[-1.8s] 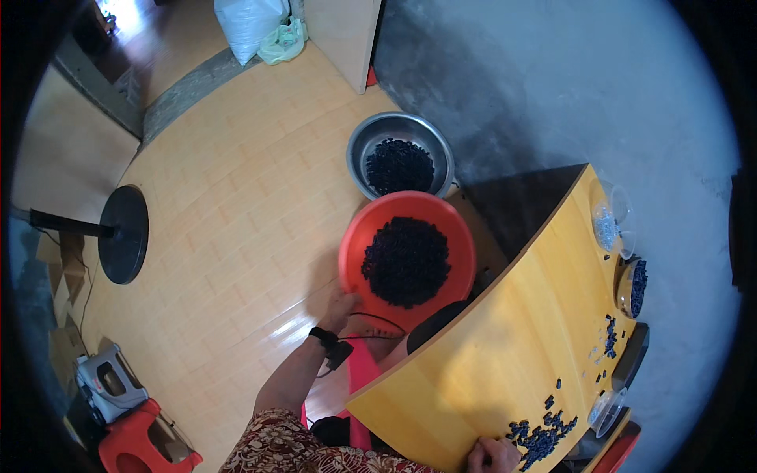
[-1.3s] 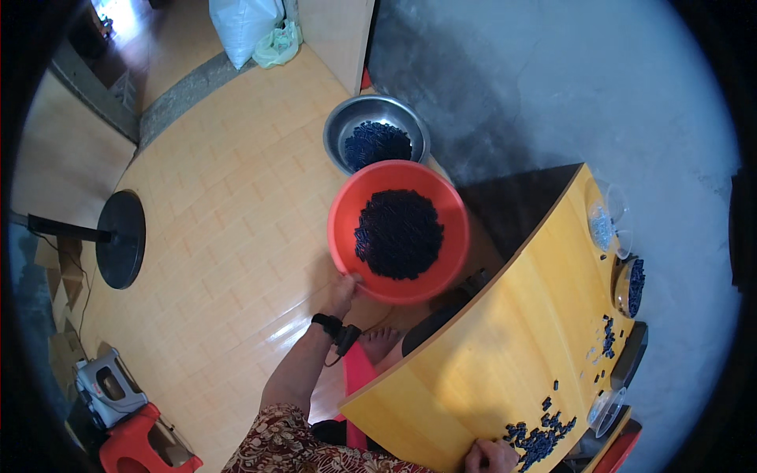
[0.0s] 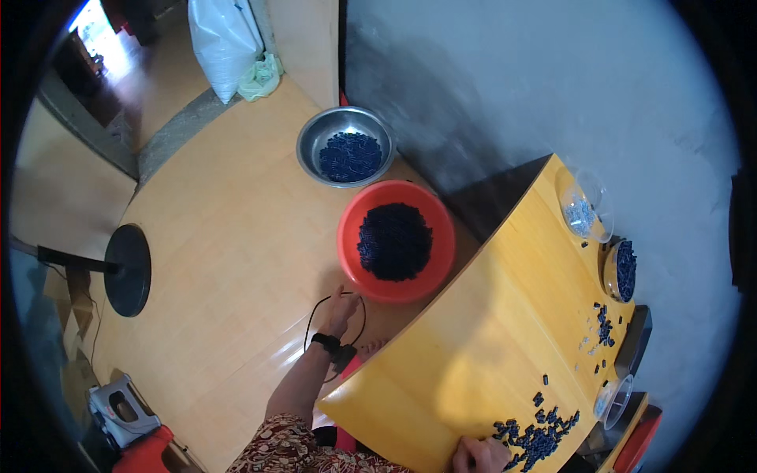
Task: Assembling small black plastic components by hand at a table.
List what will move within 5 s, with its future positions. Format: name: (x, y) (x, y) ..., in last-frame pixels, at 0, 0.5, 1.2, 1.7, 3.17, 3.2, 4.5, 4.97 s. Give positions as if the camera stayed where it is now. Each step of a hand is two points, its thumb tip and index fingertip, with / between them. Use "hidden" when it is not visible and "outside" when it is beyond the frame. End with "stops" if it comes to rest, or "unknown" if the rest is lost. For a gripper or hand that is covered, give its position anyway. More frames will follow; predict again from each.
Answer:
red plastic basin of black parts: (396, 241) (396, 241) (398, 241) (375, 239) (407, 245) stops
left hand: (357, 294)/(348, 288) (308, 298)/(311, 289) (357, 276)/(359, 276) (337, 278)/(339, 278) (520, 400)/(527, 384) (528, 401)/(534, 387) (549, 428)/(549, 430) (548, 433)/(544, 433)
right hand: (463, 448)/(466, 443) (469, 439)/(473, 438) (463, 448)/(466, 443) (462, 450)/(466, 444) (498, 465)/(504, 459) (502, 465)/(507, 459) (543, 442)/(561, 436) (538, 441)/(557, 434)

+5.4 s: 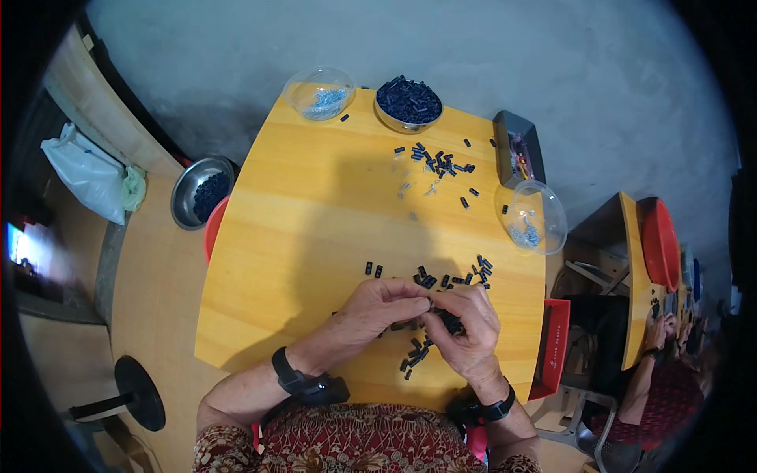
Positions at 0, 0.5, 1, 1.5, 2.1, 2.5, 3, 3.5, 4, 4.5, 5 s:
small black plastic piece: (431, 304) (446, 306) (446, 314) (441, 309) (440, 306) (442, 307) (445, 302) (425, 261) (413, 259) stops
left hand: (426, 303)/(433, 302) (436, 312)/(438, 298) (437, 306)/(444, 311) (428, 297)/(439, 303) (430, 309)/(437, 304) (433, 309)/(439, 304) (439, 302)/(446, 300) (420, 269)/(425, 263) (408, 266)/(413, 260) stops
right hand: (431, 313)/(436, 297) (444, 313)/(453, 299) (440, 322)/(448, 304) (443, 317)/(452, 305) (442, 316)/(453, 303) (439, 316)/(449, 299) (444, 311)/(452, 296) (472, 247)/(473, 227) (463, 216)/(469, 211) (478, 227)/(479, 223) (476, 258)/(476, 250)

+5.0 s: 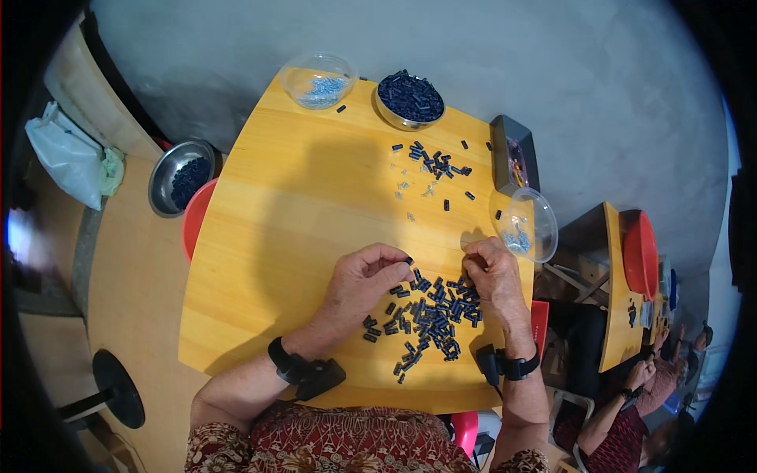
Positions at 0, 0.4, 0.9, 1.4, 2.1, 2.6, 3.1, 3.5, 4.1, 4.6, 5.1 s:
small black plastic piece: (408, 260) (409, 261) (417, 276) (426, 285) (427, 290) (430, 284) (427, 286) (425, 283) (415, 261) (418, 268) (420, 269)
left hand: (404, 268)/(410, 263) (405, 268)/(408, 265) (414, 285)/(415, 274) (421, 293)/(424, 280) (420, 294)/(422, 283) (421, 289)/(427, 284) (421, 292)/(427, 285) (418, 284)/(425, 282) (411, 268)/(417, 266) (415, 273)/(420, 271) (415, 276)/(421, 272)
right hand: (468, 262)/(468, 254) (467, 262)/(469, 257) (455, 260)/(457, 258) (442, 294)/(446, 287) (440, 297)/(443, 292) (440, 290)/(448, 282) (431, 299)/(434, 286) (427, 291)/(429, 279) (435, 296)/(439, 281) (415, 317)/(414, 303) (418, 306)/(415, 297)

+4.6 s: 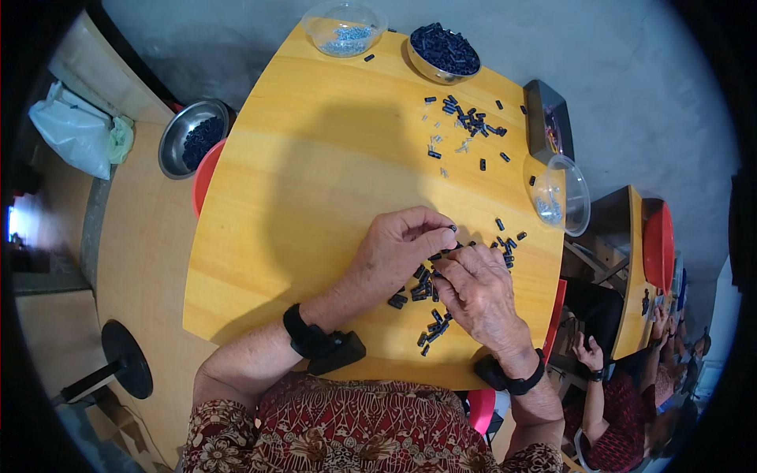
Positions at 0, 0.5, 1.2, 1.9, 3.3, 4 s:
right hand: (443, 283)/(444, 268) (447, 272)/(446, 261) (461, 252)/(467, 250) (457, 252)/(464, 245) (477, 243)/(483, 235) (478, 243)/(481, 232)

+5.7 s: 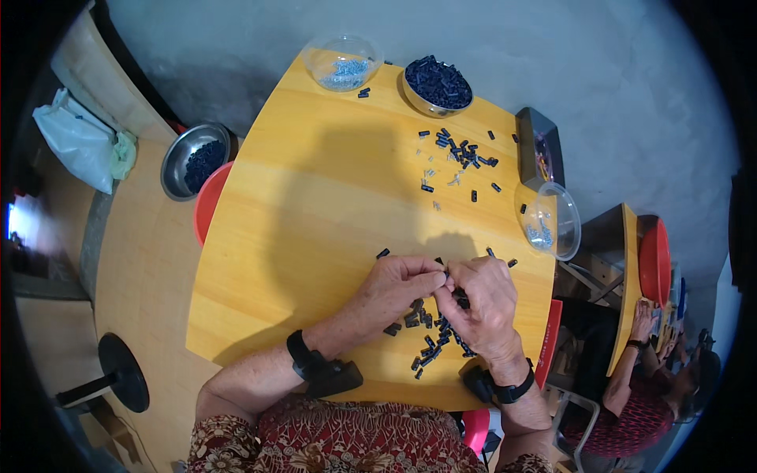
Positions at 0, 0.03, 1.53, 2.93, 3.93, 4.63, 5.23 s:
small black plastic piece: (447, 274) (447, 275) (446, 245) hidden hidden hidden hidden
left hand: (441, 276)/(451, 281) (441, 277)/(450, 282) (436, 251)/(445, 246) (321, 268)/(315, 255) (403, 305)/(402, 281) (404, 300)/(404, 279) (403, 307)/(405, 286)
right hand: (445, 285)/(455, 269) (445, 286)/(454, 271) (443, 276)/(450, 258) (470, 295)/(472, 284) (400, 321)/(414, 299) (413, 315)/(428, 299) (414, 321)/(426, 303)

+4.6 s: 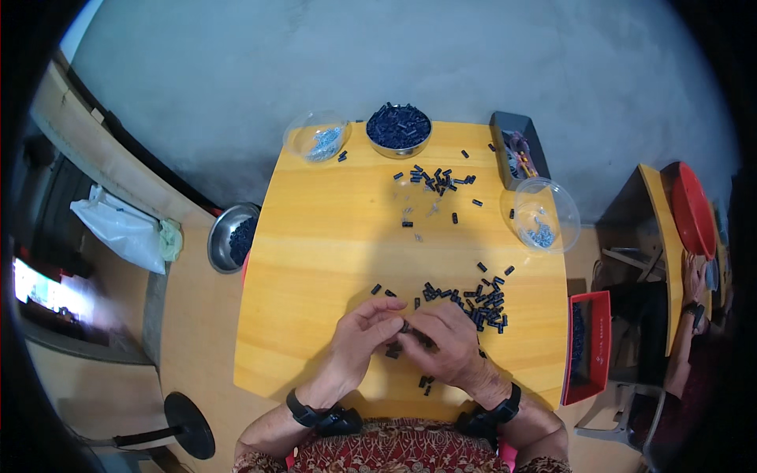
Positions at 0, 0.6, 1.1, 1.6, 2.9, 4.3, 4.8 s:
small black plastic piece: (406, 326) (403, 331) (388, 352) (381, 355) (363, 346) (358, 337) (358, 332)
left hand: (398, 323)/(399, 305) (392, 328)/(395, 310) (379, 349)/(380, 325) (378, 364)/(374, 345) (360, 354)/(362, 345) (353, 346)/(363, 338) (354, 341)/(362, 335)
right hand: (406, 335)/(410, 318) (406, 340)/(407, 322) (392, 359)/(390, 346) (387, 363)/(386, 348) (406, 354)/(404, 340) (412, 249)/(425, 208) (463, 239)/(465, 216)

